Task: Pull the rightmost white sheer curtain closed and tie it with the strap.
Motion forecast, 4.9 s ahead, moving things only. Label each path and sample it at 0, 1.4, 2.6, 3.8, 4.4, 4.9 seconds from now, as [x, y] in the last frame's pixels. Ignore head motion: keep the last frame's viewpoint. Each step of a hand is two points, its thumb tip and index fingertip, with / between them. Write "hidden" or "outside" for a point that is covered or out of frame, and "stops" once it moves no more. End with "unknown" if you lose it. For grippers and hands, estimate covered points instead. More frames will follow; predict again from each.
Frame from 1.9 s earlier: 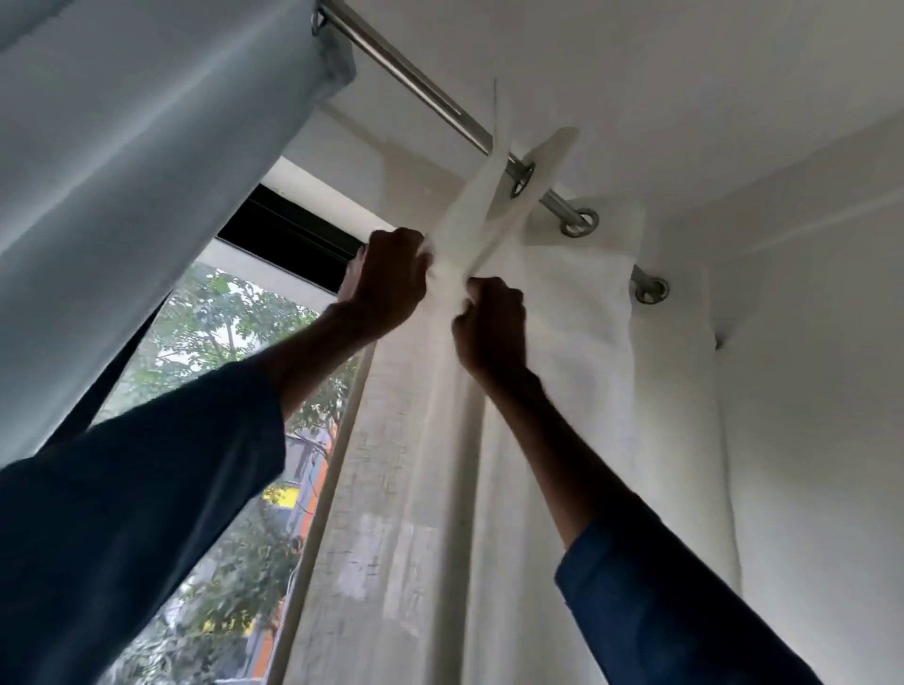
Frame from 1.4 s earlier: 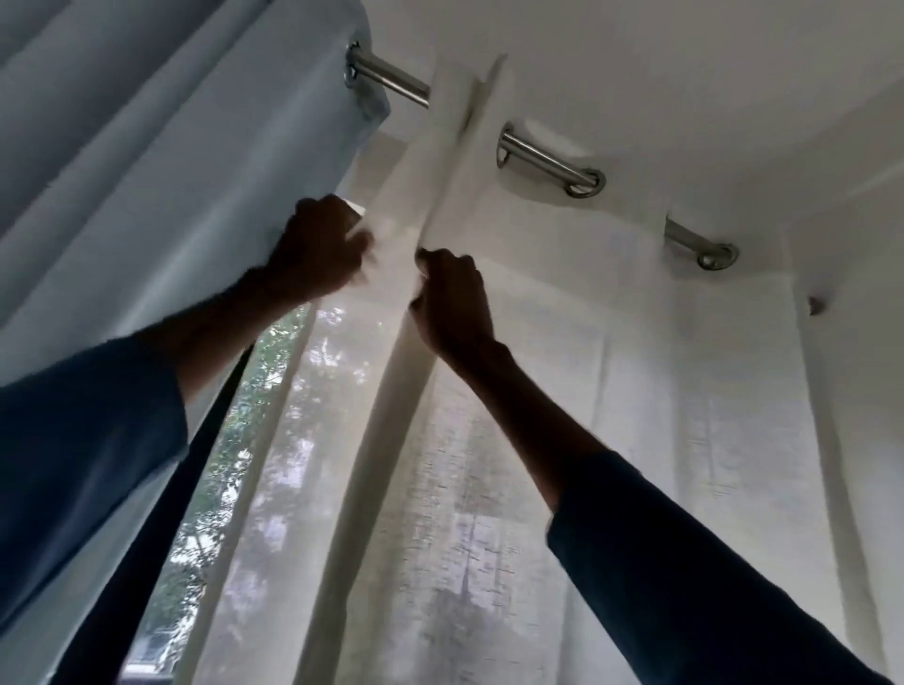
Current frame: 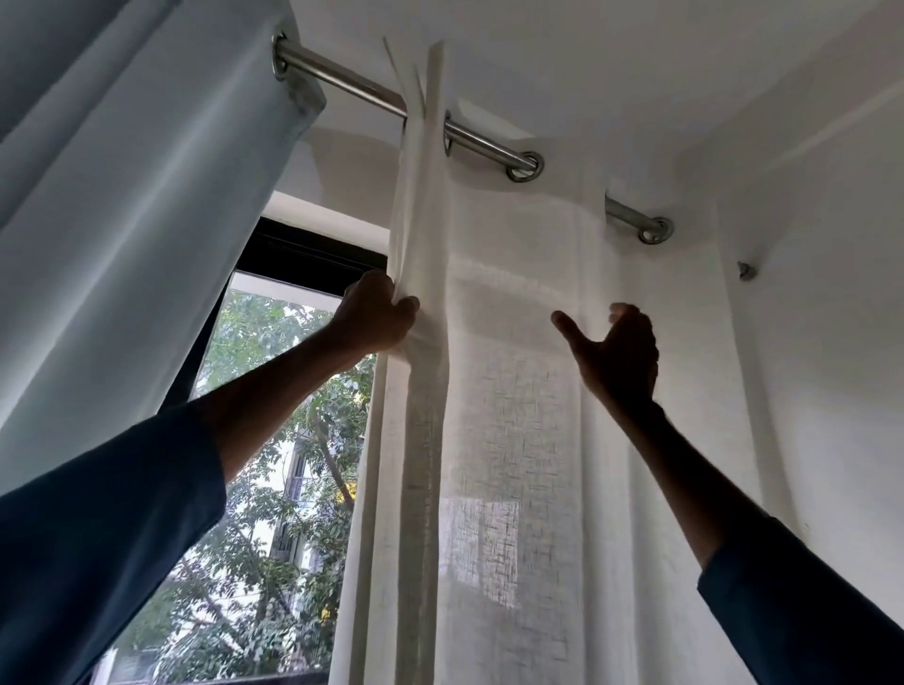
white sheer curtain: [516, 395] [494, 398] [510, 420] [472, 395] [496, 405] [485, 402]
left hand: [413, 298]/[396, 317] [394, 296]/[367, 304] [425, 329]/[406, 335] [418, 325]/[393, 342] [451, 344]/[422, 334] [448, 342]/[416, 329]
right hand: [560, 317]/[612, 313] [467, 289]/[468, 307] [516, 360]/[528, 343] [436, 351]/[434, 388] [501, 368]/[498, 361] [569, 371]/[581, 369]

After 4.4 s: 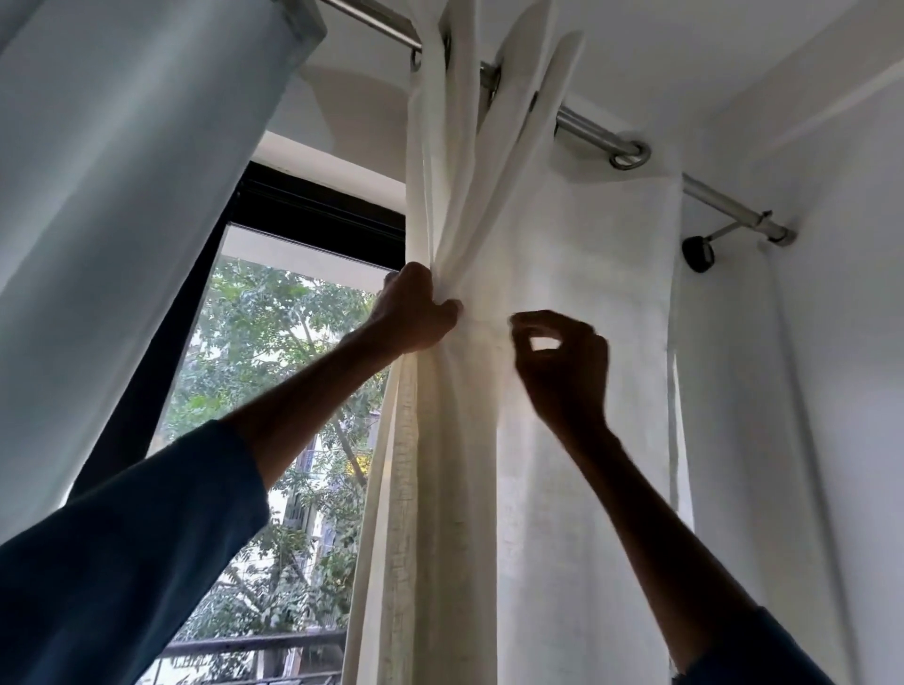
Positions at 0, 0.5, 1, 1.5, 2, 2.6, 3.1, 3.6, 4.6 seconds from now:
white sheer curtain: [508, 367] [496, 364] [427, 363] [421, 377] [420, 384] [426, 395] [425, 410] [445, 431] [455, 317]
left hand: [459, 299]/[429, 289] [457, 296]/[423, 283] [433, 296]/[413, 302] [436, 320]/[418, 331] [438, 309]/[421, 323] [444, 296]/[427, 320] [447, 321]/[418, 330] [450, 314]/[435, 308] [441, 347]/[447, 331]
right hand: [514, 325]/[512, 318] [588, 333]/[601, 331] [450, 304]/[443, 309] [455, 353]/[441, 339] [458, 355]/[439, 345] [464, 361]/[441, 348] [445, 386]/[431, 371] [474, 347]/[444, 355] [558, 148]/[535, 195]

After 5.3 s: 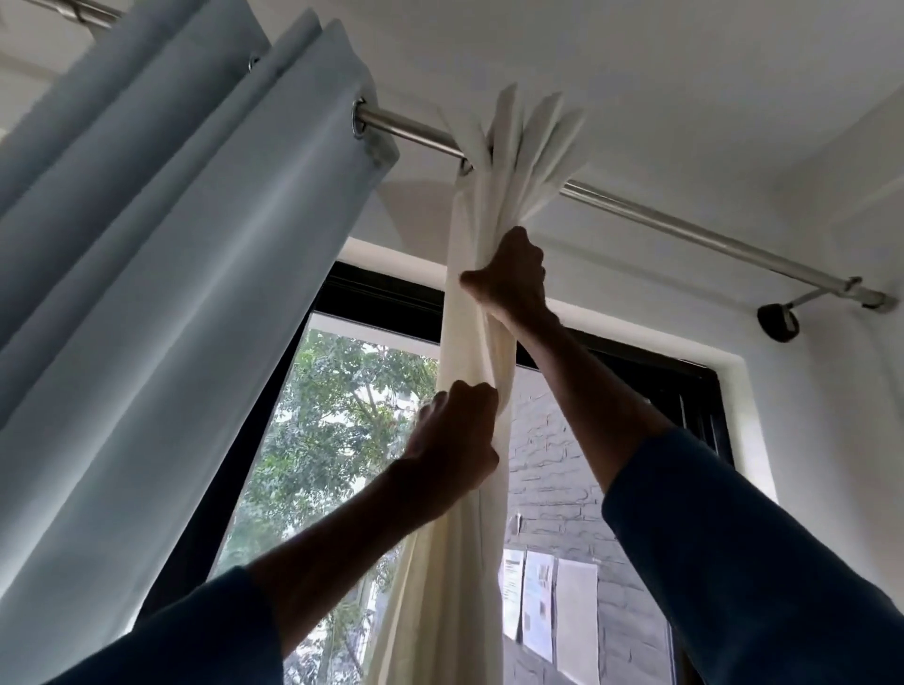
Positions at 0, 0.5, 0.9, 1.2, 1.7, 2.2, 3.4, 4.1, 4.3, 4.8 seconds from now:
white sheer curtain: [473, 388] [473, 565] outside [424, 684] [436, 610] [451, 603] [460, 650] [482, 654] [486, 649] [469, 675]
left hand: [485, 425]/[487, 405] [513, 479]/[486, 459] [492, 537]/[463, 511] [447, 548]/[426, 532] [470, 562]/[423, 521] [415, 574]/[399, 522] [448, 627]/[472, 626] [477, 615]/[457, 668] [436, 606]/[442, 625] [463, 654]/[482, 624]
right hand: [459, 275]/[506, 248] [495, 432]/[504, 431] [448, 528]/[460, 553] [484, 545]/[485, 527] [453, 517]/[460, 541] [455, 530]/[463, 525] [484, 584]/[516, 671] [509, 591]/[488, 623] [547, 586]/[522, 611] [489, 641]/[500, 674]

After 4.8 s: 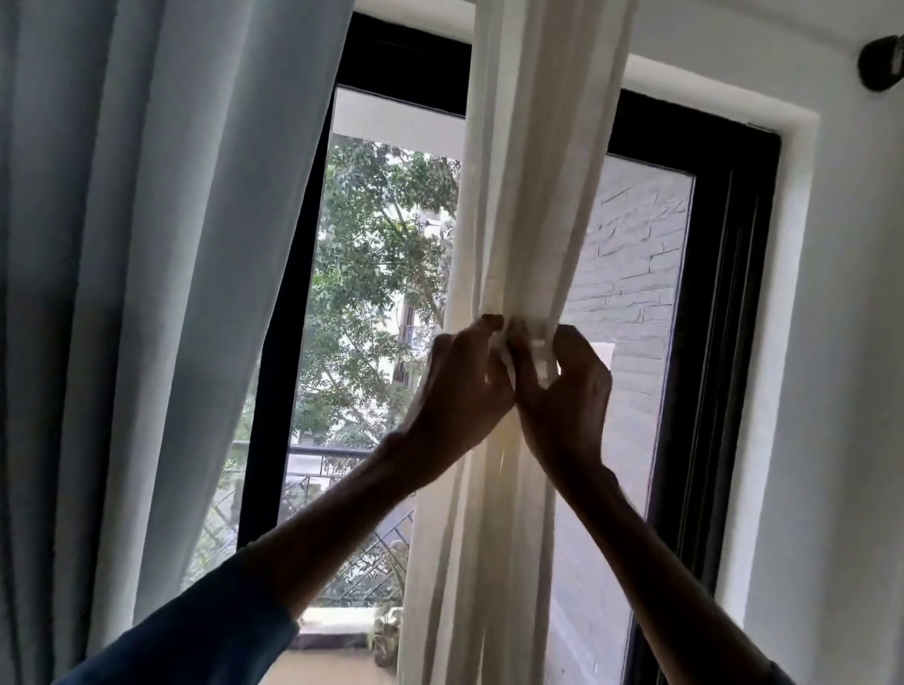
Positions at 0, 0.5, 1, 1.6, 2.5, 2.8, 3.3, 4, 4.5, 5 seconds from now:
white sheer curtain: [506, 353] [515, 360] [527, 376] [509, 369] [514, 358] [510, 359] [506, 401] [501, 445] [497, 588] [479, 636]
left hand: [502, 337]/[516, 324] [505, 335]/[491, 359] [489, 340]/[478, 336] [516, 319]/[517, 335] [505, 342]/[475, 284] [513, 321]/[481, 347] [508, 331]/[485, 343] [486, 342]/[467, 341] [459, 535]/[443, 550] [477, 633]/[461, 641]
right hand: [520, 335]/[528, 355] [537, 342]/[535, 356] [591, 347]/[597, 363] [519, 354]/[512, 347] [522, 382]/[517, 351] [520, 385]/[508, 368] [518, 368]/[497, 357] [519, 379]/[502, 368] [524, 546]/[537, 551] outside/[470, 675]

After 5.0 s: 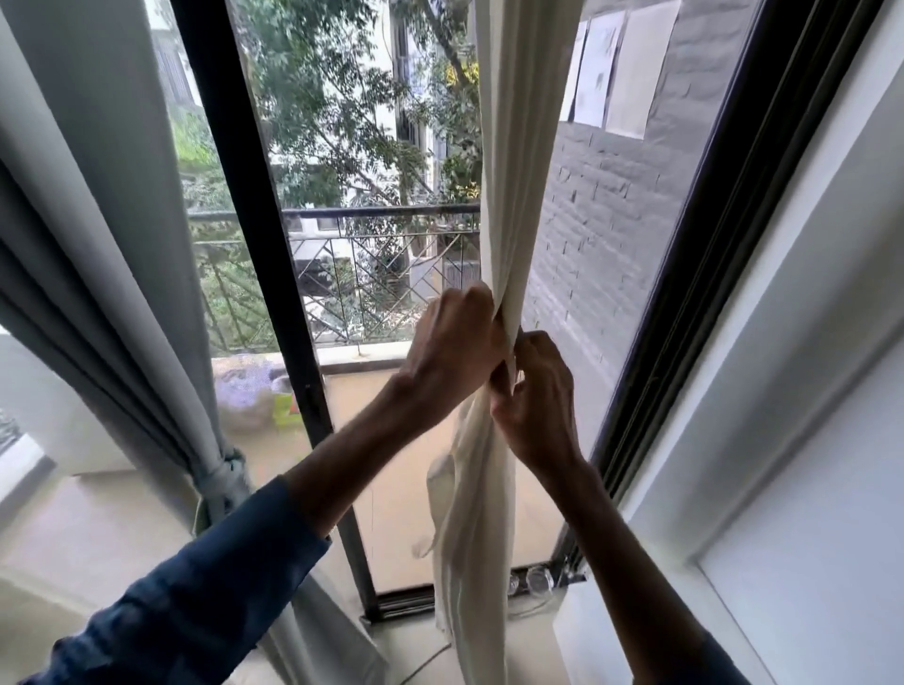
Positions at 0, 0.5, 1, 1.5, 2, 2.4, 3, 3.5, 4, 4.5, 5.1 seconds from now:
white sheer curtain: [501, 311] [493, 353] [486, 344] [495, 365] [488, 373] [509, 380] [502, 374] [486, 355] [486, 356] [459, 353] [463, 367]
white fabric curtain strap: [438, 494] [438, 494] [438, 494] [438, 494] [438, 494] [438, 494] [427, 530] [437, 503] [452, 492] [487, 421] [482, 398]
left hand: [499, 306]/[484, 315] [476, 390]/[460, 402] [483, 389]/[459, 389] [491, 414]/[481, 417] [491, 393]/[465, 423] [472, 446]/[461, 443] [472, 459]/[465, 473] [477, 398]/[470, 382] [477, 385]/[473, 365] [451, 379]/[445, 377] [465, 418]/[466, 410]
right hand: [501, 358]/[495, 342] [482, 418]/[499, 449] [459, 413]/[464, 394] [440, 436]/[452, 431] [465, 417]/[467, 416] [486, 412]/[485, 421] [480, 416]/[471, 422] [467, 421]/[471, 439] [467, 413]/[478, 420] [491, 420]/[493, 418] [462, 397]/[469, 395]

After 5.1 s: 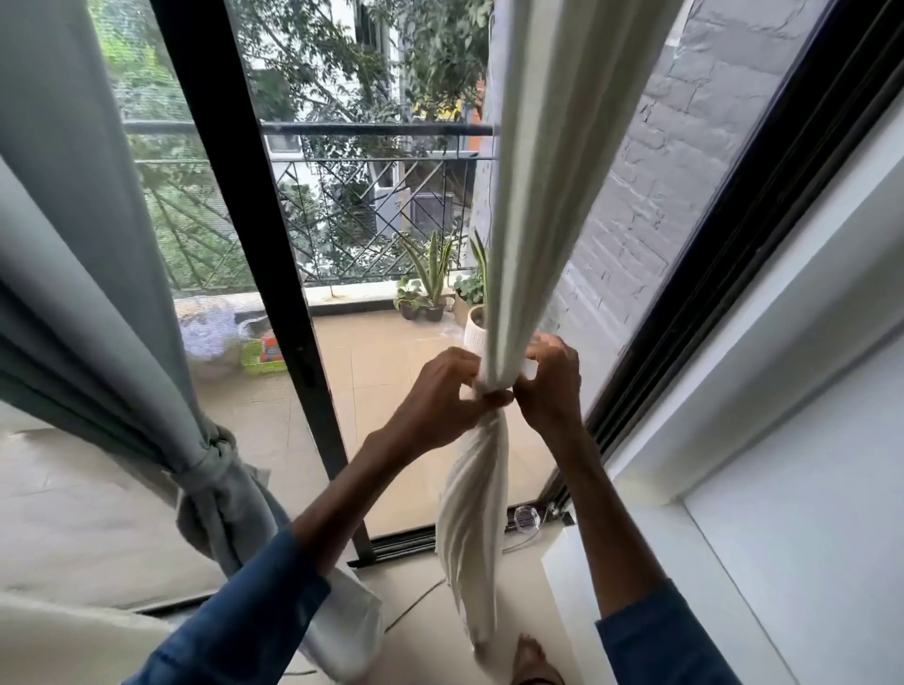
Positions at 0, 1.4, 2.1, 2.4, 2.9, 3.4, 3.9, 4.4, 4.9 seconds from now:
white sheer curtain: [506, 332] [492, 331] [478, 334] [478, 326] [476, 336] [511, 352] [523, 350] [505, 338] [508, 335]
white fabric curtain strap: [525, 369] [477, 435] [455, 475] [431, 467] [501, 433] [524, 436] [500, 431] [486, 400] [474, 421]
left hand: [510, 394]/[508, 384] [488, 361]/[462, 375] [472, 368]/[445, 381] [474, 361]/[450, 376] [479, 381]/[485, 381] [501, 435]/[503, 426] [503, 432]/[496, 411] [486, 391]/[475, 392] [496, 375]/[490, 384]
right hand: [499, 366]/[503, 362] [471, 410]/[489, 400] [456, 424]/[449, 433] [434, 423]/[432, 442] [519, 442]/[516, 458] [528, 420]/[534, 419] [468, 377]/[466, 352] [510, 407]/[514, 412] [445, 419]/[489, 407]

